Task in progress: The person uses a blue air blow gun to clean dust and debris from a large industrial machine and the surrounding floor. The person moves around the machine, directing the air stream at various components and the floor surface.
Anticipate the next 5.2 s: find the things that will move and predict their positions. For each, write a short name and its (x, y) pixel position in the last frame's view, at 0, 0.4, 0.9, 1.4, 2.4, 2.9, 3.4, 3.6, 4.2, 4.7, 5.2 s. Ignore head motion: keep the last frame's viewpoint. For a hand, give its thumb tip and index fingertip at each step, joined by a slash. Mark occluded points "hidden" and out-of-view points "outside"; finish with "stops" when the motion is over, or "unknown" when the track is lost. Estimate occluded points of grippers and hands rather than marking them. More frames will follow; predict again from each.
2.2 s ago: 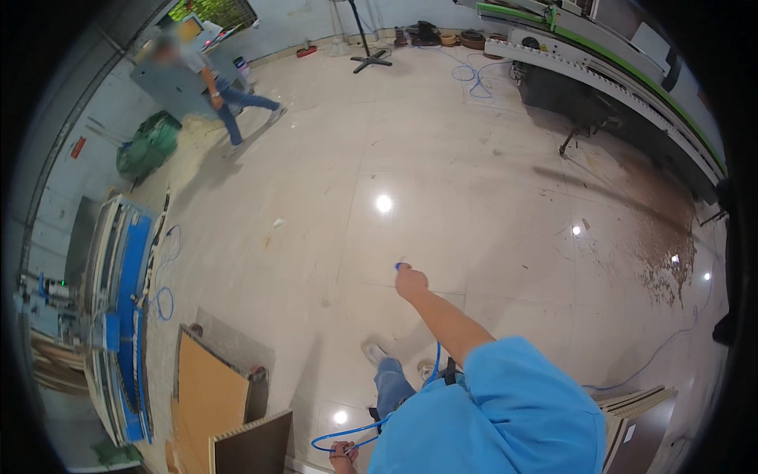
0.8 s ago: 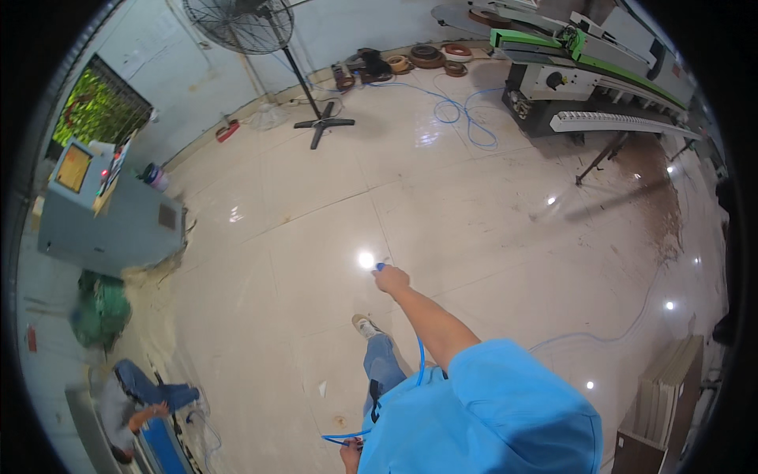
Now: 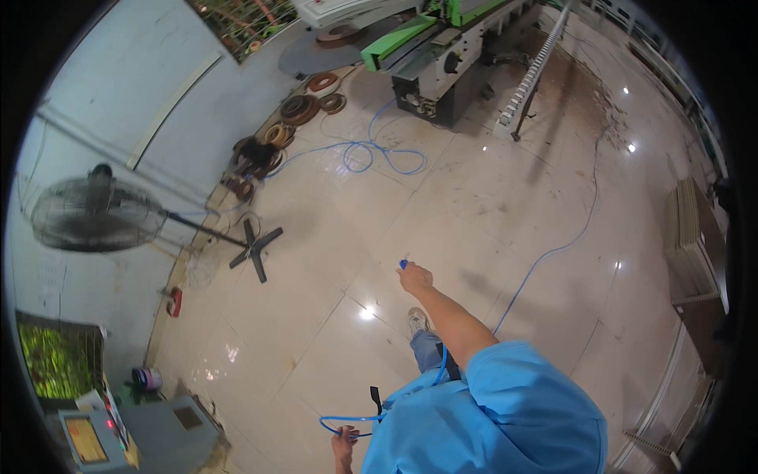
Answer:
blue air blow gun: (404, 264) (427, 195) (492, 239) (533, 258) (607, 242) (622, 198) (574, 153) (553, 129) (575, 126) (614, 167) (650, 238)
long blue air hose: (349, 418) (340, 350) (345, 246) (451, 191) (550, 171) (575, 161) (613, 174) (610, 162) (589, 149) (603, 166) (621, 190)
left hand: (344, 426)/(351, 428) (333, 361)/(337, 366) (343, 257)/(344, 268) (391, 206)/(385, 216) (510, 173)/(504, 179) (541, 160)/(534, 165) (548, 191)/(541, 197) (547, 171)/(542, 180) (545, 143)/(542, 151) (576, 159)/(572, 166) (597, 148)/(592, 155)
right hand: (396, 269)/(410, 268) (422, 201)/(435, 201) (490, 233)/(487, 245) (543, 264)/(532, 256) (613, 250)/(604, 240) (626, 203)/(620, 196) (577, 155)/(576, 156) (557, 134)/(556, 130) (574, 128)/(578, 128) (614, 165)/(614, 172) (655, 239)/(650, 237)

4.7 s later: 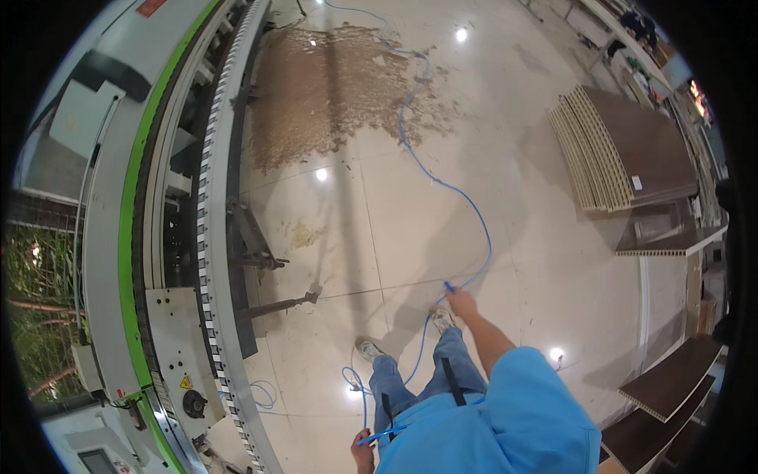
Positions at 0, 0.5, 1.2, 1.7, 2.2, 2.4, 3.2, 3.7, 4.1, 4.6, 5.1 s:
blue air blow gun: (449, 288) (548, 322) (544, 232) (557, 164) (520, 163) (526, 161) outside outside outside outside outside
long blue air hose: (423, 344) (456, 390) (544, 347) (574, 268) (566, 283) (544, 340) (558, 417) (544, 461) outside outside outside
left hand: (366, 429)/(368, 427) (384, 405)/(384, 404) (484, 422)/(483, 422) (546, 355)/(539, 357) (561, 380)/(556, 380) (571, 386)/(564, 384) (587, 431)/(582, 430) (607, 433)/(606, 428) (600, 437)/(596, 433) outside outside
right hand: (446, 291)/(453, 291) (557, 316)/(547, 318) (550, 225)/(542, 233) (561, 161)/(554, 166) (521, 158)/(520, 163) (522, 160)/(513, 160) outside (558, 473)/(548, 471) outside outside outside

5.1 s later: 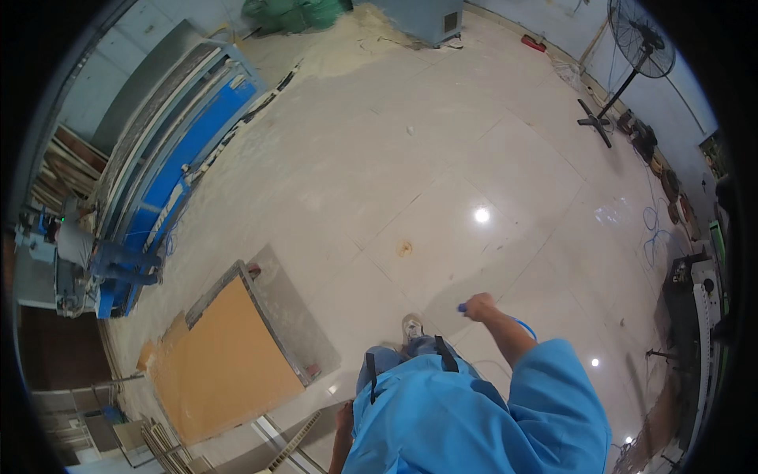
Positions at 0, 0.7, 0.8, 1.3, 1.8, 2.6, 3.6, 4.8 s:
blue air blow gun: (463, 308) (338, 239) (338, 223) (422, 142) (527, 175) (578, 174) (610, 116) (568, 61)
long blue air hose: (528, 328) (414, 241) (482, 243) (571, 249) (548, 230) (535, 167) (589, 123) (577, 78)
left hand: (355, 402)/(355, 402) (294, 321)/(301, 326) (292, 313)/(299, 319) (287, 211)/(292, 217) (360, 132)/(361, 141) (456, 47)/(454, 53) (519, 75)/(518, 80) (558, 58)/(560, 64)
right hand: (464, 317)/(471, 310) (344, 247)/(353, 239) (343, 232)/(352, 226) (422, 146)/(433, 155) (530, 175)/(518, 174) (583, 178)/(574, 174) (613, 120)/(608, 116) (570, 61)/(568, 60)

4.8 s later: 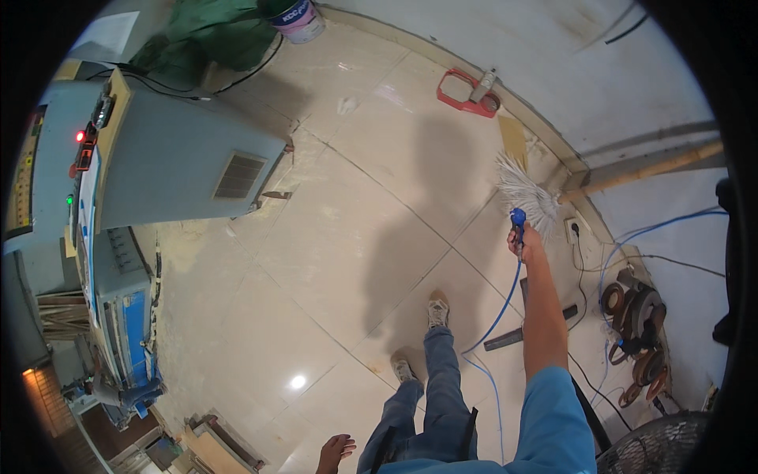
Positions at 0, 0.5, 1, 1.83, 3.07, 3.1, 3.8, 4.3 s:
blue air blow gun: (519, 222) (493, 161) (434, 229) (380, 300) (243, 349) (238, 348) (198, 378) (197, 412)
long blue air hose: (486, 335) (463, 309) (431, 330) (376, 353) (259, 336) (257, 339) (224, 386) (200, 401)
left hand: (342, 437)/(349, 438) (348, 444)/(355, 444) (349, 449)/(357, 448) (344, 467)/(351, 465) (292, 456)/(300, 453) (292, 457)/(299, 454) (259, 467)/(265, 464) (252, 467)/(255, 464)
right hand: (529, 217)/(518, 225) (504, 163)/(490, 170) (444, 225)/(431, 239) (387, 293)/(376, 307) (245, 350)/(247, 341) (240, 349)/(241, 340) (199, 377)/(198, 372) (197, 412)/(196, 406)

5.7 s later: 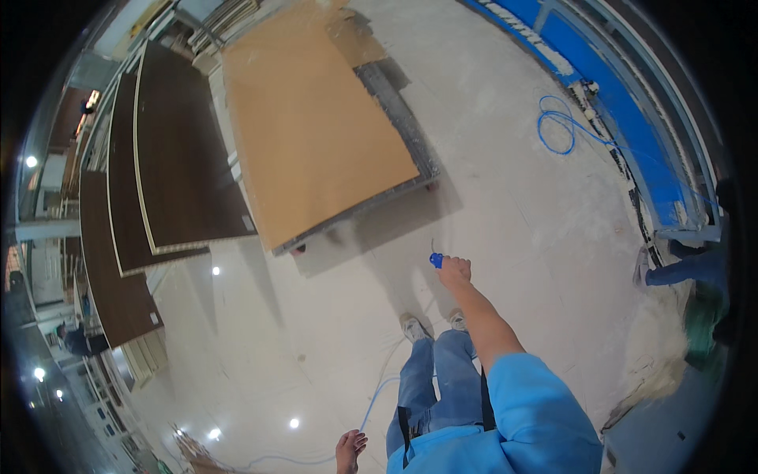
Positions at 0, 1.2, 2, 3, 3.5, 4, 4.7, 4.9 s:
blue air blow gun: (437, 260) (553, 237) (565, 324) (617, 363) (528, 402) (593, 312) (586, 171) (604, 182)
long blue air hose: (377, 393) (492, 317) (531, 415) (509, 454) (486, 421) (526, 399) (580, 286) (594, 286)
left hand: (352, 433)/(357, 432) (355, 281)/(355, 287) (363, 275)/(363, 274) (509, 346)/(498, 342) (439, 350)/(432, 348) (380, 342)/(376, 331) (439, 247)/(438, 251) (450, 214)/(449, 220)
right hand: (436, 271)/(446, 262) (546, 239)/(552, 247) (557, 331)/(560, 335) (611, 369)/(605, 371) (535, 405)/(524, 405) (590, 320)/(581, 322) (583, 180)/(586, 186) (602, 187)/(605, 195)

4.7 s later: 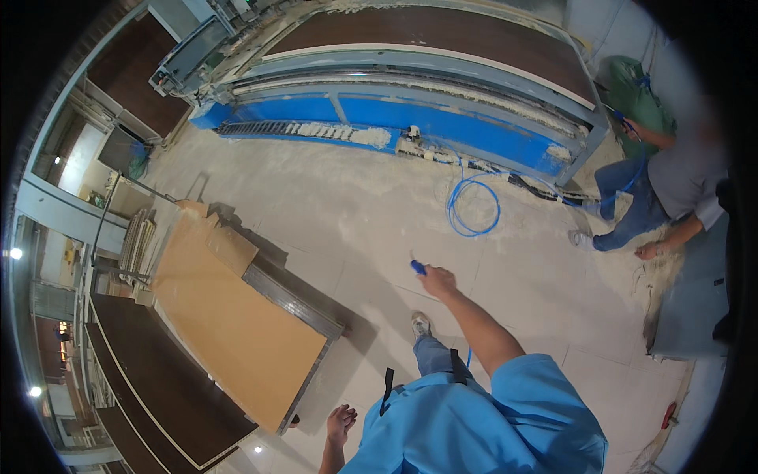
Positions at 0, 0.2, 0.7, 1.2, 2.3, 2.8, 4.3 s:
blue air blow gun: (418, 267) (446, 251) (449, 235) (452, 315) (531, 163) (574, 155) (421, 291)
long blue air hose: (469, 357) (484, 345) (474, 342) hidden (519, 317) hidden (497, 285)
left hand: (344, 407)/(348, 406) (334, 387)/(340, 387) (319, 366)/(324, 368) (324, 358)/(329, 361) (353, 319)/(356, 322) (370, 293)/(374, 298) (370, 348)/(374, 351)
right hand: (418, 279)/(428, 276) (444, 260)/(455, 259) (448, 245)/(457, 242) (451, 320)/(460, 320) (527, 173)/(539, 174) (569, 159)/(577, 166) (428, 278)/(435, 291)

